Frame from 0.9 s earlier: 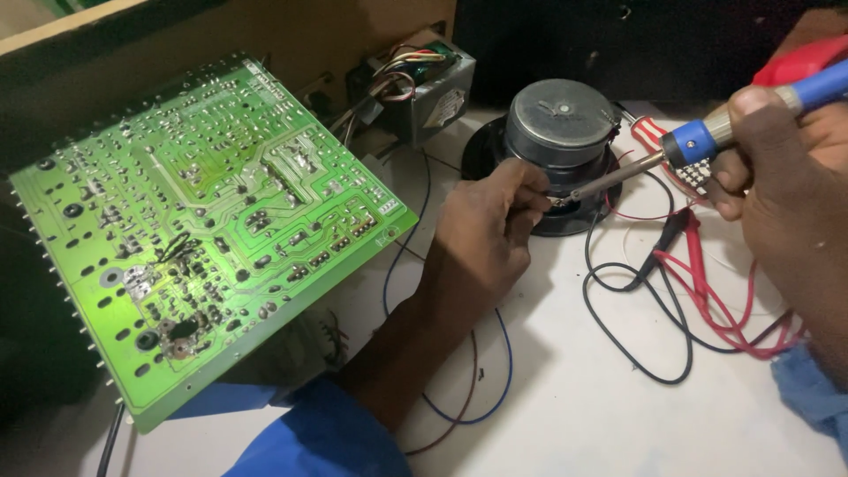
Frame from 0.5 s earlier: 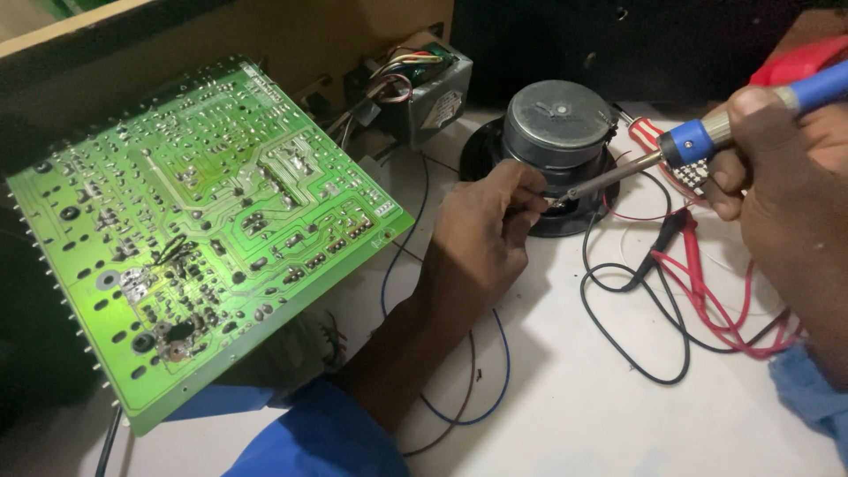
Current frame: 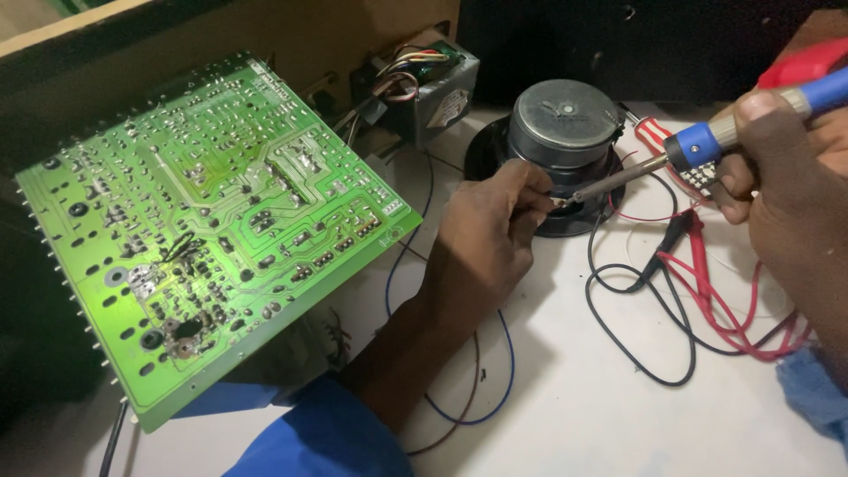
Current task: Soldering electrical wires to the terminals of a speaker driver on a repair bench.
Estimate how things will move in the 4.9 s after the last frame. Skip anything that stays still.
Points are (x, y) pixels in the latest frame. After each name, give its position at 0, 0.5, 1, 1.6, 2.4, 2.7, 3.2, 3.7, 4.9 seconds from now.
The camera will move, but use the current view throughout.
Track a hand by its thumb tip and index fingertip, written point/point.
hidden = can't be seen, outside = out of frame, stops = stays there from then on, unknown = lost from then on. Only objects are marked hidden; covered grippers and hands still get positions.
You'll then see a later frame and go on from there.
blue and grey soldering iron: (696, 144) (704, 141) (698, 144) (720, 138) (729, 144) (724, 151) stops
right hand: (746, 95)/(728, 139) (770, 91)/(737, 141) (759, 96)/(726, 133) (778, 99)/(760, 125) (800, 99)/(769, 144) (802, 95)/(748, 146) (800, 97)/(747, 141) (799, 98)/(753, 144) (802, 96)/(747, 138)

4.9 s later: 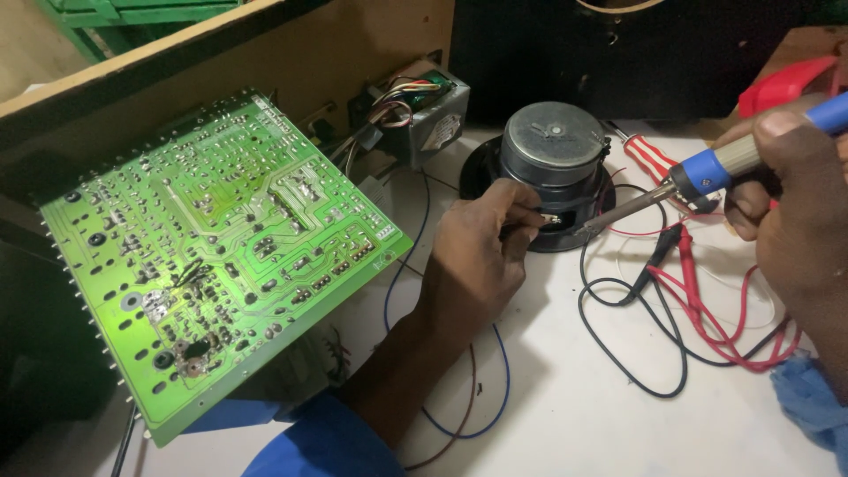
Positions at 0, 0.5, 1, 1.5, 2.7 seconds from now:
blue and grey soldering iron: (702, 174) (701, 174) (707, 169) (701, 166) (713, 156)
left hand: (536, 238)/(539, 205) (535, 238)/(540, 203) (536, 237)/(539, 207) (534, 238)/(538, 204) (530, 218)/(530, 184)
right hand: (771, 119)/(725, 157) (771, 119)/(728, 155) (785, 115)/(732, 153) (773, 110)/(728, 156) (798, 97)/(745, 140)

